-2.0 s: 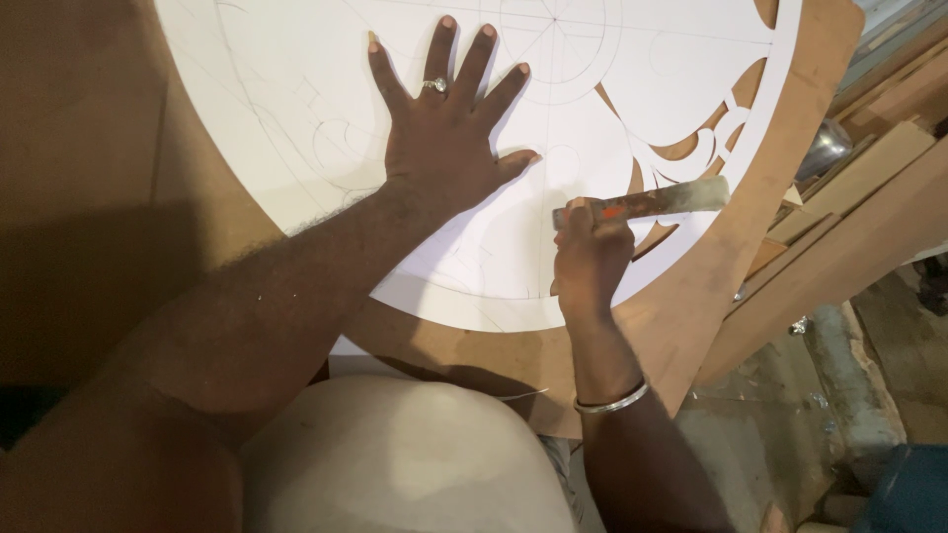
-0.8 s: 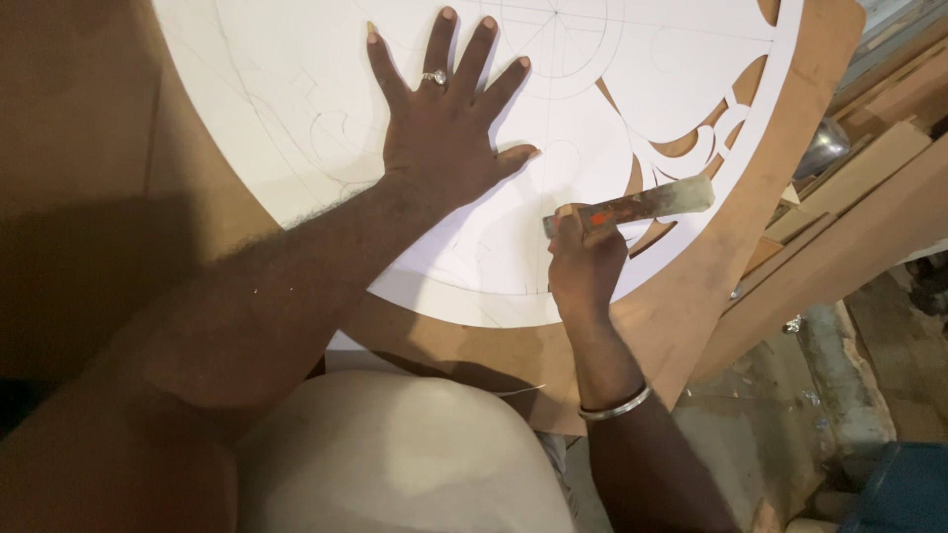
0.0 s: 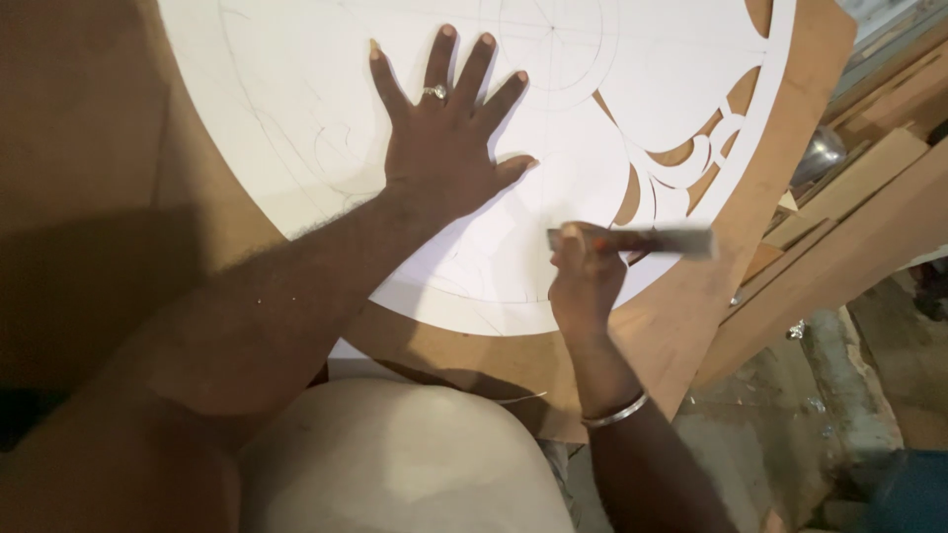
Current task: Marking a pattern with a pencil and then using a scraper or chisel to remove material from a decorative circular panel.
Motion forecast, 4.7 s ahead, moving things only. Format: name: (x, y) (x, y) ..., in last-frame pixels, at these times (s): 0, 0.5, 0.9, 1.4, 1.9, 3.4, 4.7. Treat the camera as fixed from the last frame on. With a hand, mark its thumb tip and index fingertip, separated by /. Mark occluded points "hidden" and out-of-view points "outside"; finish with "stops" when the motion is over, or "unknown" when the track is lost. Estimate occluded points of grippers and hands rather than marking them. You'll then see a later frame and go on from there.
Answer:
white circular decorative panel: (551, 28) (524, 43) (468, 106) stops
flat metal cutting blade with orange mark: (631, 240) (657, 256) (721, 132) (661, 190) (655, 184) stops
left hand: (528, 164)/(519, 75) (513, 203)/(506, 116) (511, 261)/(502, 185) stops
right hand: (562, 243)/(561, 233) (617, 217)/(611, 211) (669, 104)/(668, 90) (608, 171)/(598, 171) (603, 168)/(594, 166) (596, 171)/(586, 166) (595, 172)/(583, 168)

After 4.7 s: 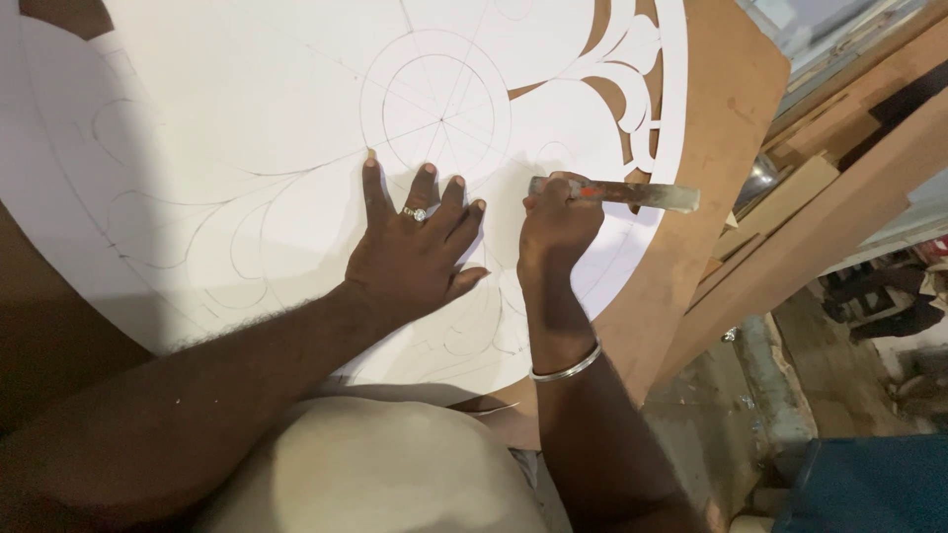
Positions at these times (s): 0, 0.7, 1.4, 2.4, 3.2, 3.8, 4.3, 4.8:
white circular decorative panel: (441, 120) (441, 120) (441, 120) (441, 120) (448, 119) (541, 89) (548, 79) (548, 79)
flat metal cutting blade with orange mark: (615, 192) (613, 187) (612, 185) (602, 182) (601, 269) (540, 351) (610, 217) (602, 209)
left hand: (482, 275)/(475, 204) (482, 274)/(475, 202) (482, 271)/(477, 200) (481, 270)/(477, 199) (486, 276)/(481, 203) (467, 198)/(519, 116) (494, 213)/(496, 117) (494, 214)/(494, 117)
right hand: (563, 183)/(551, 178) (556, 180)/(541, 188) (554, 185)/(542, 191) (548, 190)/(537, 194) (592, 227)/(591, 204) (524, 308)/(528, 278) (550, 205)/(544, 200) (551, 203)/(532, 201)

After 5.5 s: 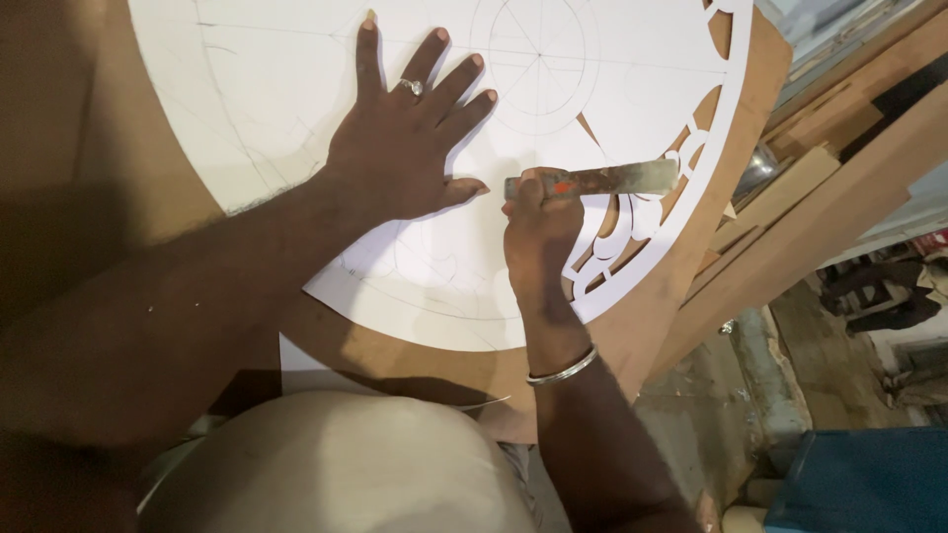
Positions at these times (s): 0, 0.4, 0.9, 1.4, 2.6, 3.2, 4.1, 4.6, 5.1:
white circular decorative panel: (539, 55) (539, 55) (539, 55) (539, 55) (536, 49) (593, 95) stops
flat metal cutting blade with orange mark: (591, 182) (591, 178) (585, 178) (582, 175) (610, 219) (588, 202) (585, 163) (582, 144) (577, 143)
left hand: (482, 192)/(488, 94) (482, 190)/(490, 92) (478, 192)/(484, 92) (479, 191)/(486, 90) (458, 217)/(488, 85) (474, 133)/(482, 66) (480, 154)/(483, 67) (476, 147)/(477, 58) (477, 147)/(476, 57)
right hand: (531, 178)/(518, 182) (530, 177)/(516, 183) (523, 181)/(511, 188) (522, 184)/(511, 191) (545, 210)/(541, 198) (534, 184)/(520, 182) (525, 158)/(512, 168) (518, 151)/(507, 169) (515, 154)/(505, 178)

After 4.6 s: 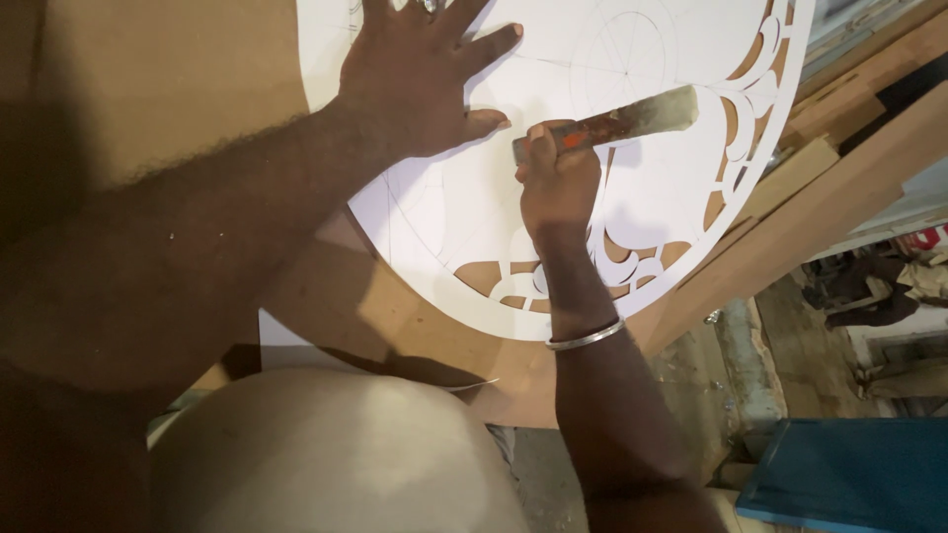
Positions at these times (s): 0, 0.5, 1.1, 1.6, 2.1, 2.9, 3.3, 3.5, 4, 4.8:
white circular decorative panel: (625, 74) (625, 74) (625, 74) (625, 74) (625, 74) (625, 74) (625, 74) (625, 74) (621, 81) (580, 36)
flat metal cutting blade with orange mark: (606, 127) (601, 126) (597, 133) (592, 143) (588, 156) (582, 174) (580, 183) (580, 186) (584, 225) (620, 242)
left hand: (495, 121)/(505, 24) (496, 121)/(504, 24) (496, 121)/(505, 21) (495, 120)/(504, 21) (494, 119)/(505, 19) (492, 119)/(502, 21) (493, 120)/(502, 20) (493, 119)/(501, 20) (493, 127)/(505, 32) (458, 189)/(464, 119)
right hand: (539, 129)/(524, 148) (535, 132)/(521, 157) (532, 142)/(521, 154) (529, 156)/(517, 169) (528, 167)/(517, 179) (524, 197)/(520, 206) (519, 203)/(516, 213) (521, 207)/(515, 219) (519, 216)/(510, 215) (576, 210)/(564, 207)

